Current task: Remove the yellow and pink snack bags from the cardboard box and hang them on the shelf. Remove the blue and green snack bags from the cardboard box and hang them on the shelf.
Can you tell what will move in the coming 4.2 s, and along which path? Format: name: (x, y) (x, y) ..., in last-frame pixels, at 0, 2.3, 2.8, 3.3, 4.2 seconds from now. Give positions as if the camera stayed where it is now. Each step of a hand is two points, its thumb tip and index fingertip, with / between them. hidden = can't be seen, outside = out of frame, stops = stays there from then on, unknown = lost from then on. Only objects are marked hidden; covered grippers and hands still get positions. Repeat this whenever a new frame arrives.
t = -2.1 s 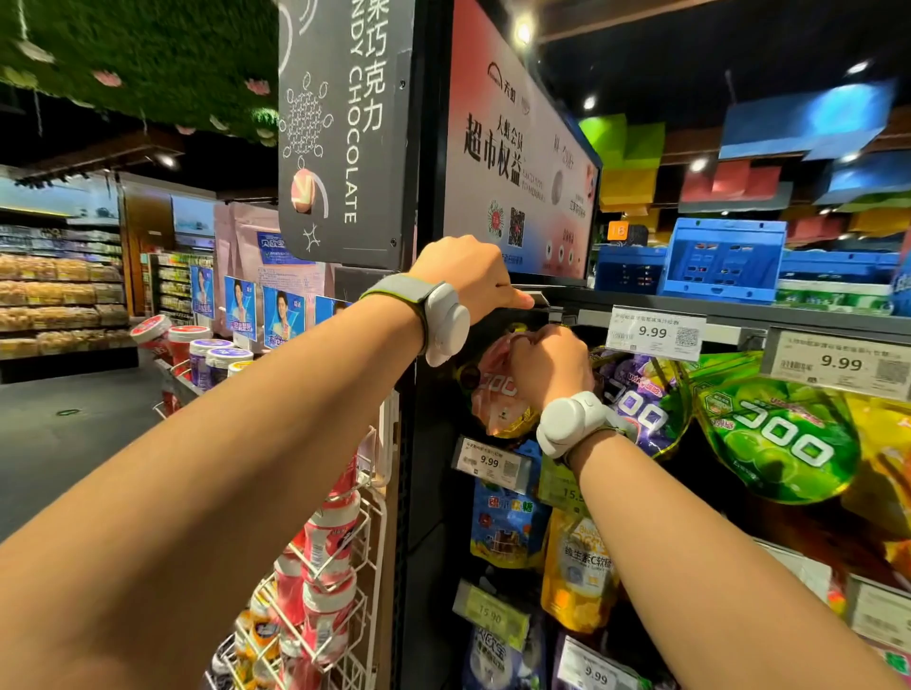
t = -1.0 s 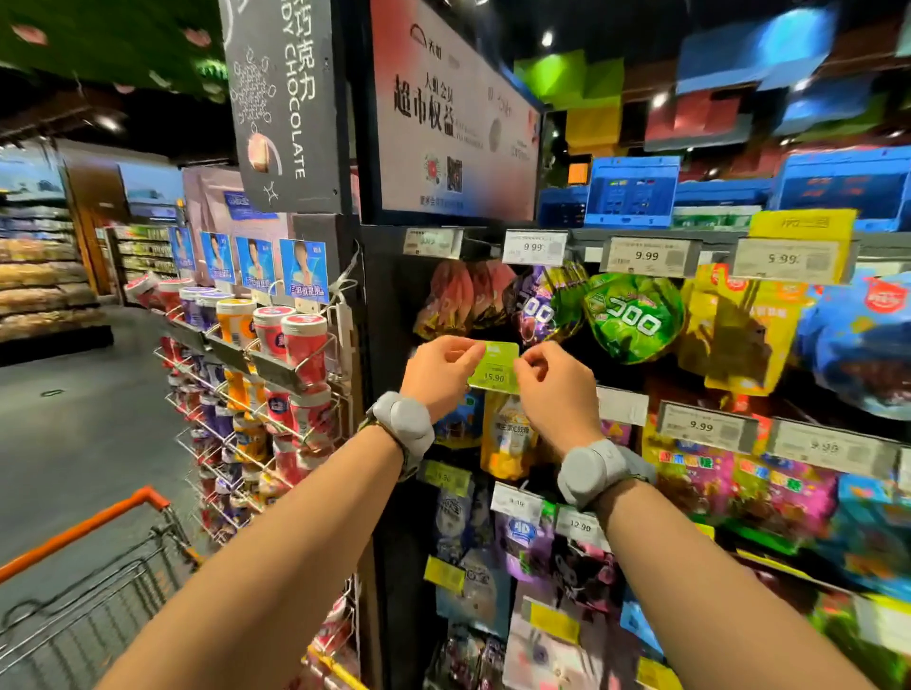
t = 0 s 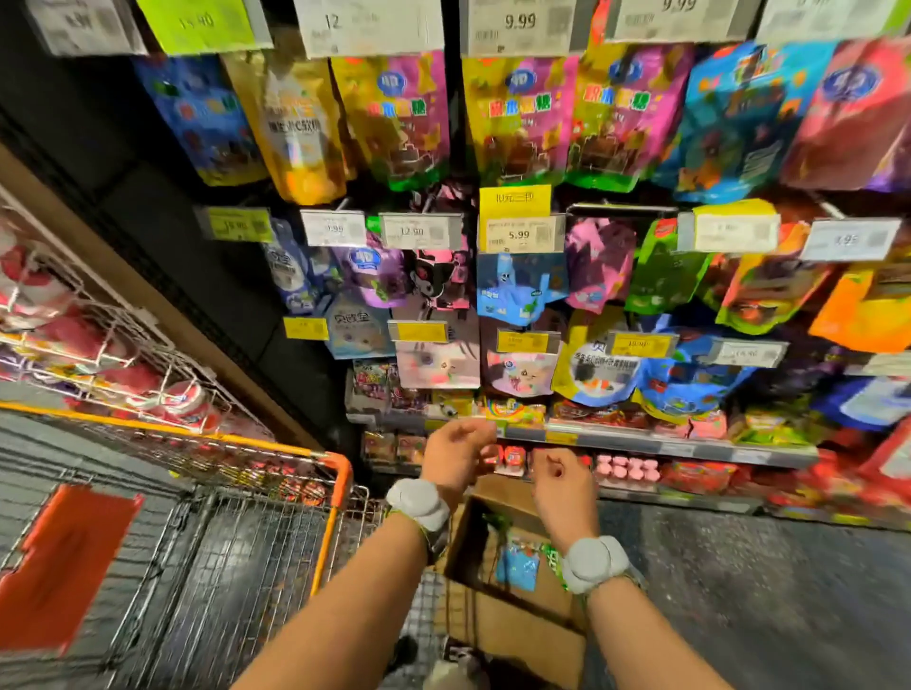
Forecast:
blue snack bag: (518, 566) hidden (504, 576) (510, 583) (496, 517)
green grape gummy bag: (554, 561) (546, 580) (540, 573) (550, 551) (534, 476)
right hand: (540, 457)/(533, 469) (545, 585)/(549, 587) (539, 578)/(545, 584) (557, 568)/(564, 569) (546, 463)/(546, 460)

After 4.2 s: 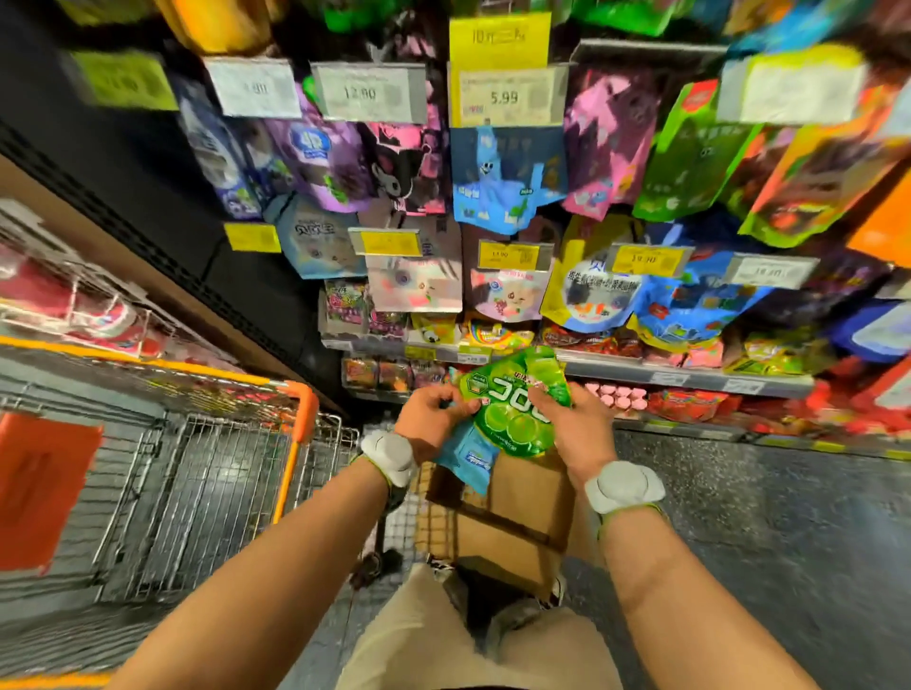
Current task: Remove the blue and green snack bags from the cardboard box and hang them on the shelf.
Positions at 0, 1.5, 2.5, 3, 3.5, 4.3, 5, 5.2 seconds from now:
blue snack bag: (468, 450) outside hidden hidden hidden hidden hidden hidden
green grape gummy bag: (514, 403) outside outside outside outside outside outside outside

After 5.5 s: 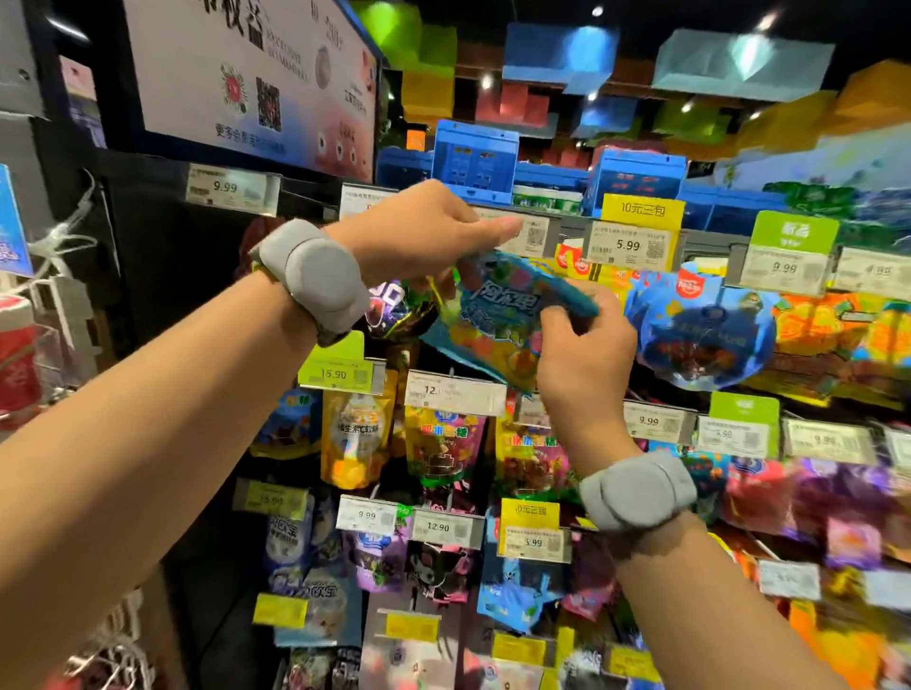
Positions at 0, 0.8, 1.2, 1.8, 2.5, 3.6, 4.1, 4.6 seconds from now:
blue snack bag: (504, 320) (868, 390) outside outside outside outside outside outside
left hand: (521, 218)/(477, 270) outside/(857, 337) outside outside outside outside outside (769, 446)/(778, 438)
right hand: (548, 303)/(546, 288) outside outside outside outside outside outside (806, 476)/(800, 479)

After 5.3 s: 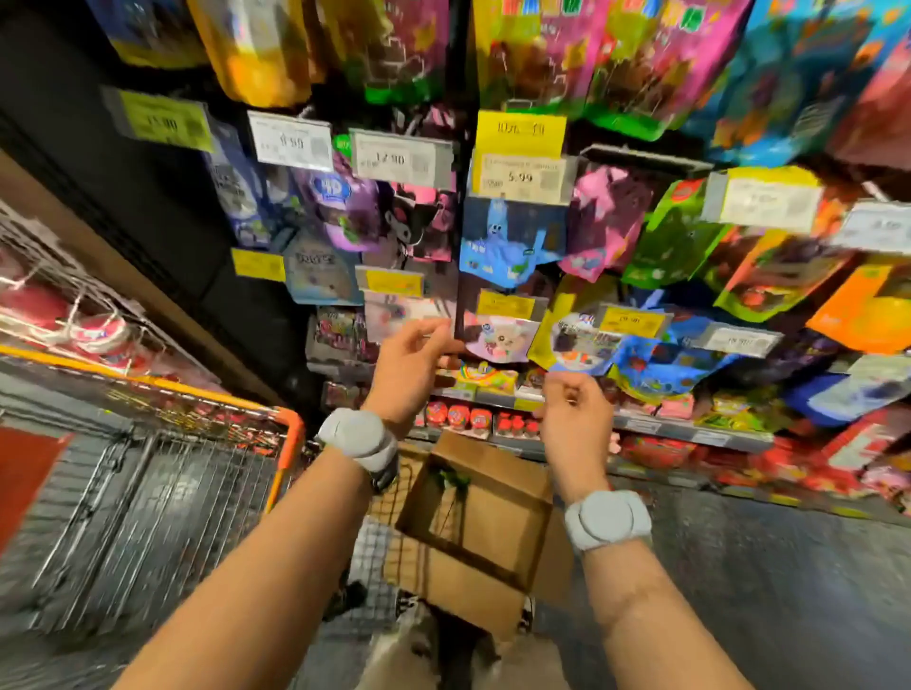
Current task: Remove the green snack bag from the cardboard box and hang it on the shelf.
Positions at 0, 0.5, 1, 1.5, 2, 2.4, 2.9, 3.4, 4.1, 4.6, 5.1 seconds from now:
green grape gummy bag: (451, 481) (451, 481) (451, 481) (451, 481) (452, 478) (443, 489) (447, 486) (470, 470) (496, 391) (419, 237) outside
left hand: (445, 327)/(453, 329) (441, 482)/(447, 483) (452, 491)/(436, 489) (444, 480)/(441, 477) (444, 464)/(442, 483) (445, 484)/(450, 501) (443, 473)/(456, 485) (438, 440)/(466, 461) (445, 325)/(454, 350) (356, 146)/(355, 212) outside
right hand: (547, 376)/(543, 378) (497, 492)/(497, 497) (457, 496)/(459, 488) (449, 488)/(449, 477) (450, 491)/(457, 490) (445, 508)/(448, 514) (449, 468)/(458, 470) (480, 451)/(486, 464) (511, 330)/(504, 339) (437, 188)/(445, 206) outside

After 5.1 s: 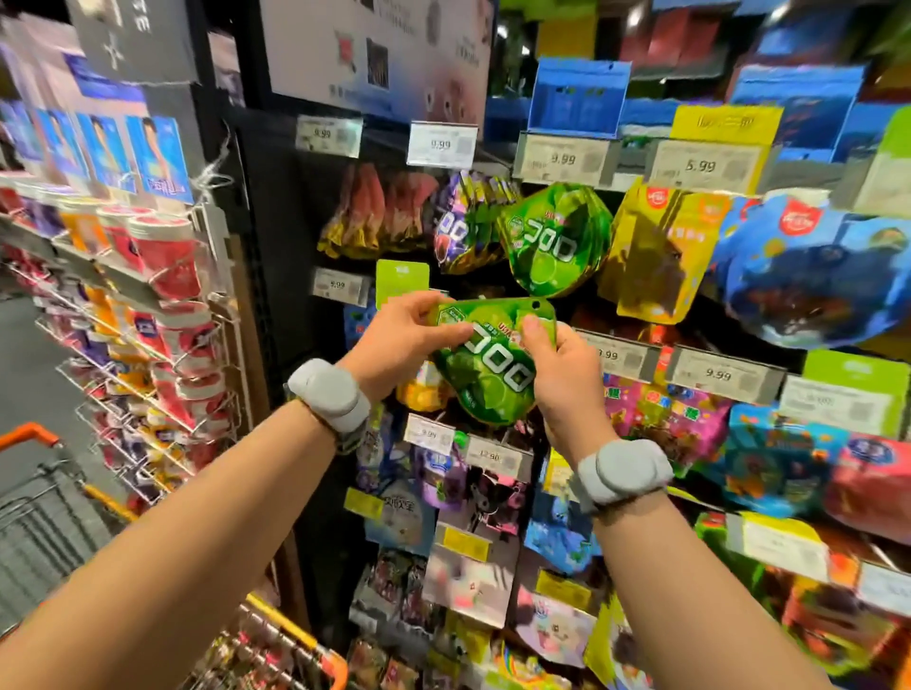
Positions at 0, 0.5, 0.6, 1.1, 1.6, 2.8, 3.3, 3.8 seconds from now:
green grape gummy bag: (492, 359) (540, 280) (540, 276) (549, 259) (541, 236) (543, 243) (537, 239) hidden
grey 9.99 price tag holder: (564, 161) (564, 161) (566, 164) (574, 164) (576, 141) (557, 160) (557, 160) hidden
left hand: (471, 331)/(464, 318) (546, 190)/(542, 134) (553, 179)/(550, 123) (557, 178)/(556, 147) (566, 120)/(563, 129) (557, 188)/(557, 171) (575, 337)/(578, 321) (586, 594)/(583, 583)
right hand: (524, 319)/(509, 337) (570, 225)/(557, 260) (571, 225)/(561, 256) (573, 205)/(570, 244) (571, 186)/(570, 221) (574, 242)/(580, 269) (622, 362)/(609, 376) (681, 672)/outside

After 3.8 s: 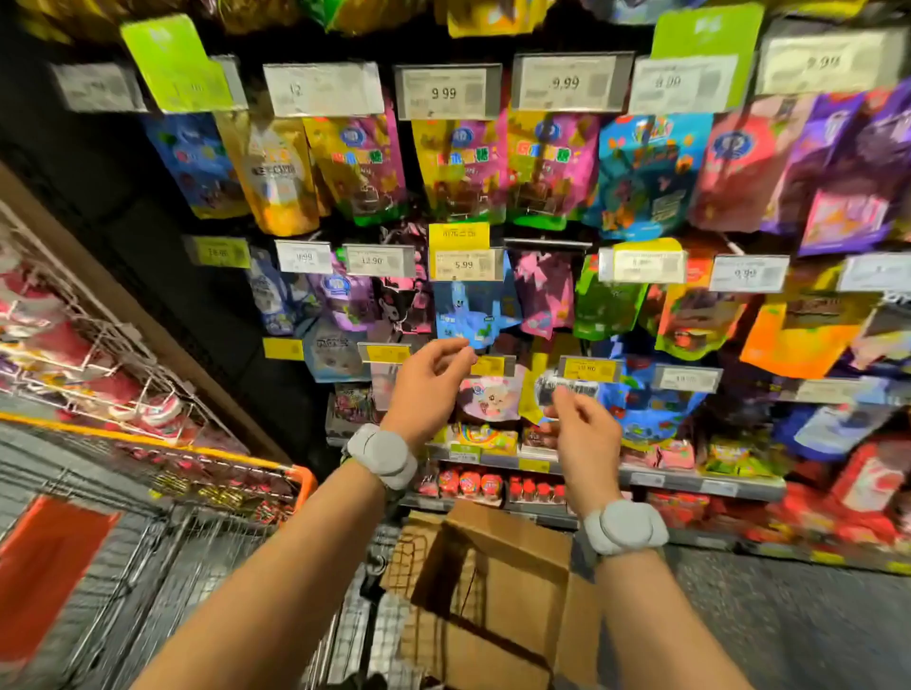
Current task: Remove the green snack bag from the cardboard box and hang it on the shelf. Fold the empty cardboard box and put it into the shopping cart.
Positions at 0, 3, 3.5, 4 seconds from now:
cardboard box: (495, 595) (516, 588) (514, 577) (518, 566)
right hand: (560, 389)/(546, 413) (558, 623)/(568, 623) (560, 625)/(569, 635) (574, 623)/(571, 619)

